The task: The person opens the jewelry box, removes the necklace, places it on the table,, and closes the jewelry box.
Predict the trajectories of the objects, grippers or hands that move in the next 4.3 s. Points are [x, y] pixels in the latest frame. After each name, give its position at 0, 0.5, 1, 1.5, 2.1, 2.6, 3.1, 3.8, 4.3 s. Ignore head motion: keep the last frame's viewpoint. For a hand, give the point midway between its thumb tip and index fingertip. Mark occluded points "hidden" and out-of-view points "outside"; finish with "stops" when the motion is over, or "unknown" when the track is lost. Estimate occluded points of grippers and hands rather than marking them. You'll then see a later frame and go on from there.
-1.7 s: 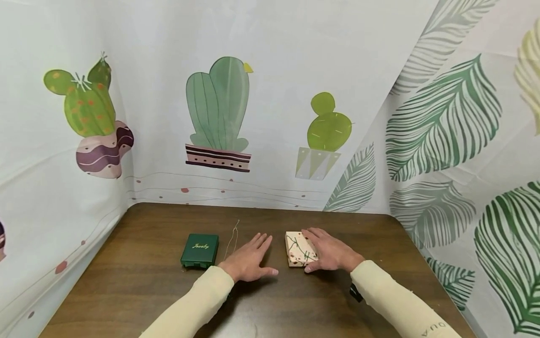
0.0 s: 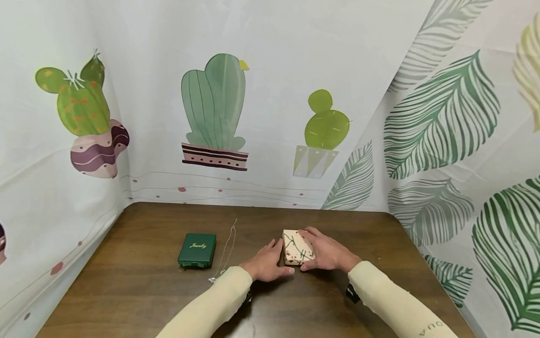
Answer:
cream floral box lid: [300, 246] [299, 246] [299, 246] [298, 245] [298, 243] [298, 241] [297, 240] [297, 238] [298, 234]
left hand: [290, 255] [288, 251] [288, 250] [287, 250] [287, 247] [288, 245] [287, 244] stops
right hand: [300, 250] [299, 250] [299, 250] [298, 250] [299, 248] [300, 246] [297, 244] [299, 242] [299, 238]

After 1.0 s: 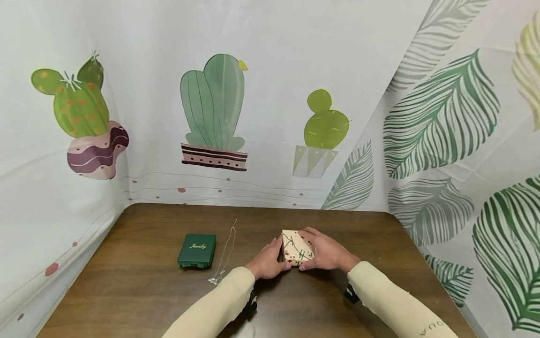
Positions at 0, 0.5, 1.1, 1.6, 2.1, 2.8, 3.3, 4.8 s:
cream floral box lid: [299, 246] [298, 245] [298, 244] [298, 242] [297, 240] [297, 238] [297, 234] [296, 232]
left hand: [288, 251] [287, 250] [287, 248] [288, 246] [287, 244] [287, 243] [286, 240] [286, 234]
right hand: [299, 251] [298, 250] [299, 249] [299, 246] [297, 245] [299, 242] [299, 238] [299, 234]

